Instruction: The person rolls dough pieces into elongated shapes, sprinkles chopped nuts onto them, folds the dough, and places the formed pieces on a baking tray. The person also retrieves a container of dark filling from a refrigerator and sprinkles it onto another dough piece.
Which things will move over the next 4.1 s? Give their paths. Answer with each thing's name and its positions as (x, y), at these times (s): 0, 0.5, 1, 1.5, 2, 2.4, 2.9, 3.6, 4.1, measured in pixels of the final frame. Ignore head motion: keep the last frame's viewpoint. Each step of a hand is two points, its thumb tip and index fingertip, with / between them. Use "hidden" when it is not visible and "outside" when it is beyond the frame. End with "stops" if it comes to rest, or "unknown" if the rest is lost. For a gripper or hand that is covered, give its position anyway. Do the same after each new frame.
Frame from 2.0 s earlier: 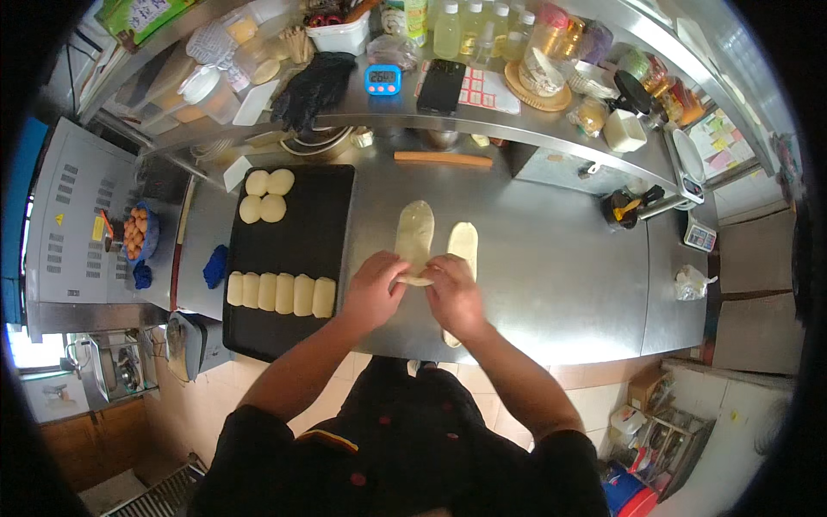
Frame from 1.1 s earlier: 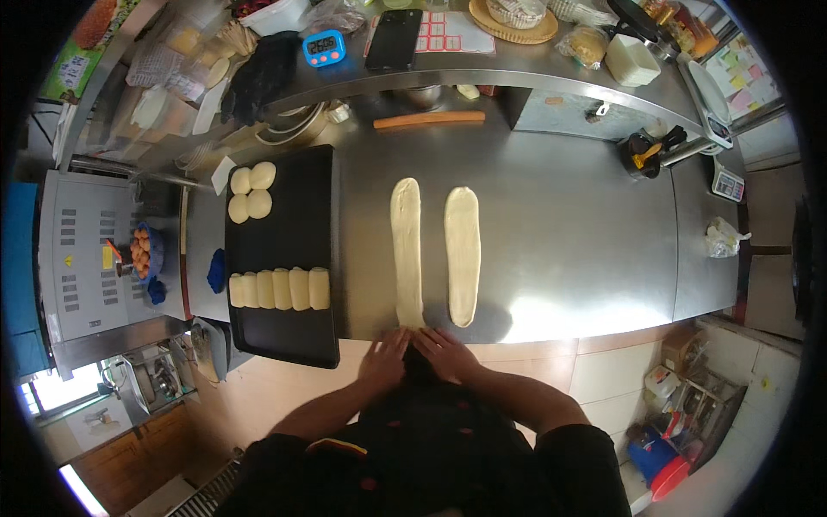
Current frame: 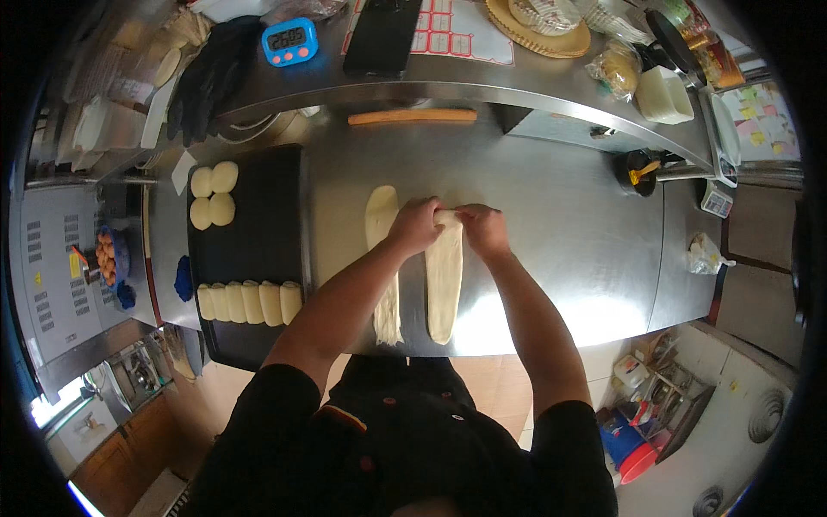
flattened dough strip: (445, 277) (445, 289) (457, 397) (458, 312) (438, 267) stops
clear smiley-face plastic bag of filling: (704, 256) (704, 256) (704, 256) (704, 256) (704, 256) (704, 256) (704, 256) (691, 267) (658, 296)
left hand: (442, 221)/(441, 214) (442, 233)/(442, 219) (446, 339)/(454, 319) (439, 303)/(446, 288) (423, 348)/(426, 322) (407, 364)/(418, 345) (404, 303)/(398, 296) (621, 295)/(608, 292) (646, 289)/(643, 283)
right hand: (457, 219)/(456, 211) (456, 231)/(456, 221) (483, 328)/(481, 315) (485, 306)/(479, 292) (434, 350)/(433, 322) (439, 368)/(433, 346) (604, 336)/(606, 330) (692, 268)/(697, 255) (659, 293)/(656, 290)

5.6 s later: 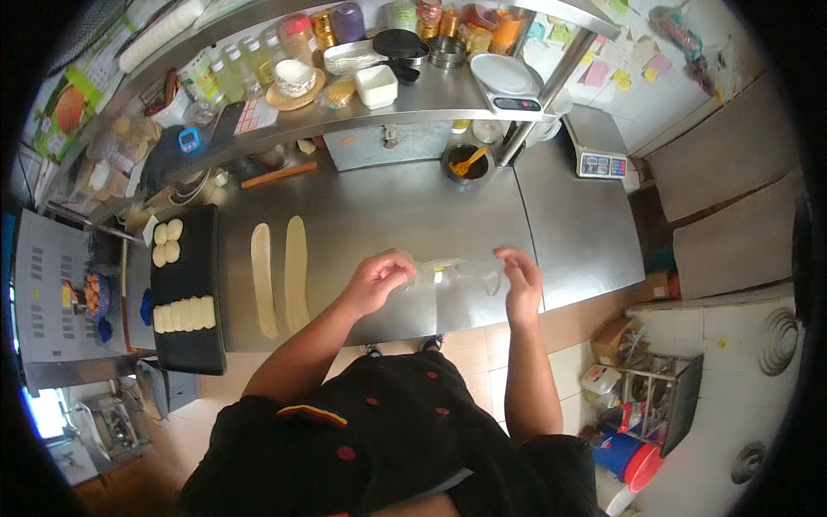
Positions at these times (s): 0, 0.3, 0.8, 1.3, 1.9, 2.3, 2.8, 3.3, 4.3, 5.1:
clear smiley-face plastic bag of filling: (452, 282) (423, 279) (404, 273) (394, 289) (419, 308) (426, 301) (441, 282) (459, 270) (471, 243) (454, 241)
left hand: (410, 276)/(410, 272) (402, 271)/(391, 271) (360, 290)/(357, 278) (338, 282)/(349, 276) (371, 312)/(374, 298) (373, 297)/(377, 296) (409, 267)/(407, 273) (436, 271)/(436, 278) (460, 271)/(459, 247) (427, 273)/(425, 264)
right hand: (497, 264)/(494, 256) (436, 270)/(438, 253) (439, 273)/(436, 267) (452, 278)/(440, 275) (474, 293)/(466, 283) (478, 303)/(476, 288) (473, 273)/(464, 280) (484, 251)/(484, 255) (479, 242)/(474, 237) (439, 251)/(440, 231)

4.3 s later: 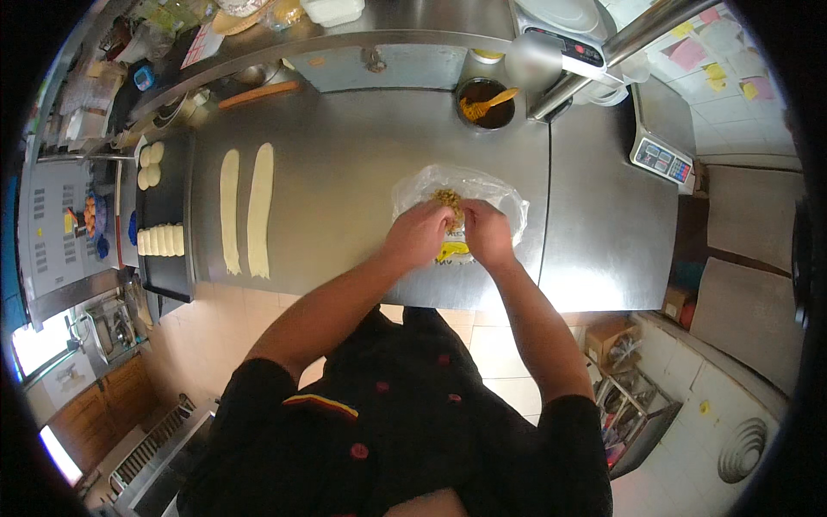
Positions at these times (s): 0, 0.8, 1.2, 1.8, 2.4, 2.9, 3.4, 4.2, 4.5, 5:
clear smiley-face plastic bag of filling: (459, 211) (439, 203) stops
left hand: (438, 242)/(444, 211) (391, 241)/(391, 228) (323, 304)/(321, 298) (300, 330)/(299, 325) (244, 288)/(246, 283) (216, 302)/(219, 299) (212, 288)/(215, 285) (231, 273)/(236, 267) (250, 217)/(254, 206) (268, 239)/(268, 239)
right hand: (470, 212)/(465, 204) (425, 204)/(433, 180) (419, 189)/(426, 183) (425, 172)/(421, 184) (366, 165)/(366, 180) (294, 159)/(290, 169) (292, 167)/(293, 178) (285, 225)/(290, 226) (283, 253)/(289, 253) (293, 215)/(296, 212)

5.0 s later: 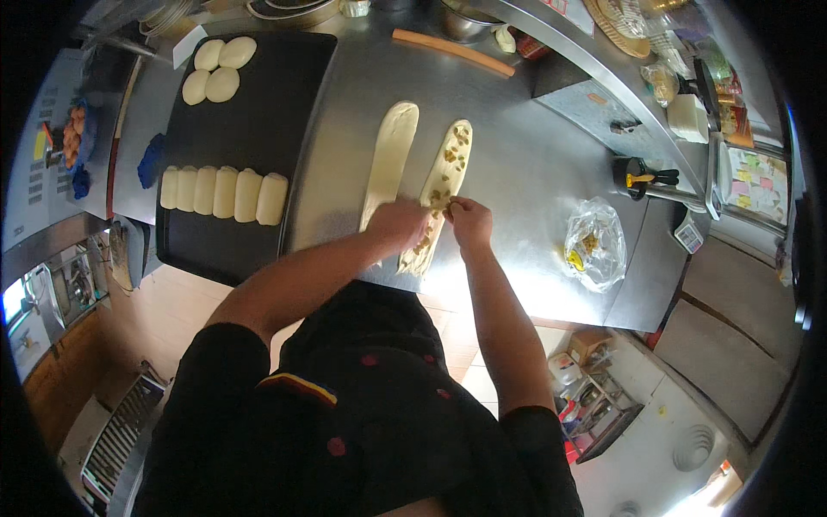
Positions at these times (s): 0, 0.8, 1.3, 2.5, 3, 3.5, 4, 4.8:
clear smiley-face plastic bag of filling: (593, 244) (593, 244) (578, 241) (584, 234) (571, 237) (572, 238) (575, 239) (576, 244)
left hand: (419, 227)/(414, 225) (402, 274)/(394, 269) (409, 257)/(401, 252) (587, 220)/(610, 186) (590, 226)/(591, 219) (586, 219)/(589, 221) (592, 227)/(593, 224) (594, 243)/(590, 230)
right hand: (452, 206)/(450, 201) (472, 204)/(467, 195) (603, 256)/(616, 266) (611, 246)/(608, 234) (593, 245)/(599, 243) (592, 251)/(592, 248) (598, 251)/(598, 242) (601, 256)/(607, 247)

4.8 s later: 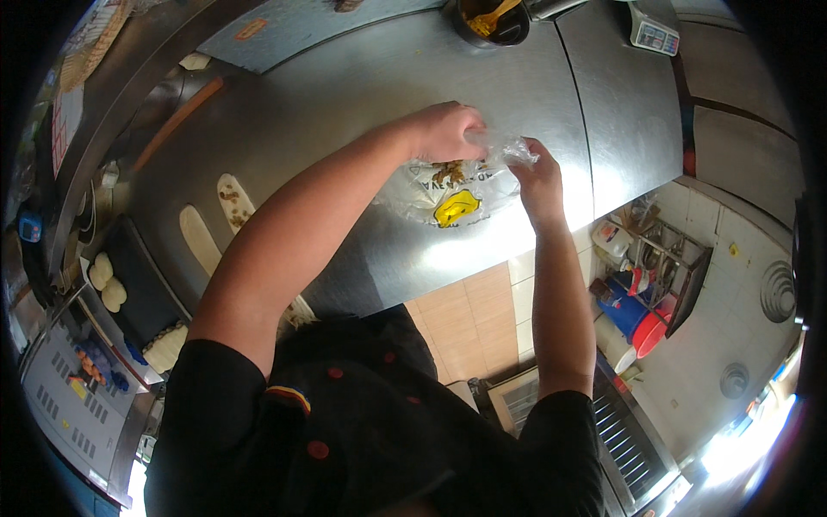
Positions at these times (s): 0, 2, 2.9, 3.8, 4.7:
clear smiley-face plastic bag of filling: (452, 178) (473, 163) (491, 149) stops
left hand: (482, 156)/(475, 136) (417, 129)/(404, 123) (240, 351)/(241, 344) (238, 369)/(238, 364) (282, 343)/(269, 318)
right hand: (510, 162)/(517, 140) (469, 133)/(459, 139) (220, 185)/(225, 204) (248, 228)/(250, 227) (269, 270)/(271, 263)

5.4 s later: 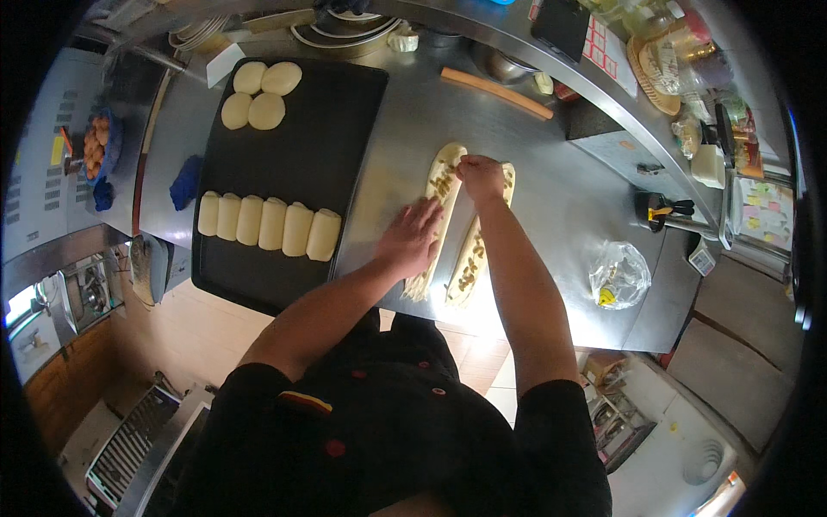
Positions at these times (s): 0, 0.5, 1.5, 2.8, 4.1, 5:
flattened dough strip: (435, 213) (435, 213) (435, 213) (431, 221) (430, 247) (422, 291)
left hand: (434, 240)/(437, 209) (424, 286)/(436, 251) (428, 284)/(428, 281) (434, 162)/(438, 148) (412, 258)/(416, 249) (419, 308)/(428, 276)
right hand: (459, 164)/(458, 161) (470, 175)/(468, 175) (590, 266)/(597, 260) (462, 163)/(459, 148) (447, 261)/(444, 251) (419, 302)/(429, 280)

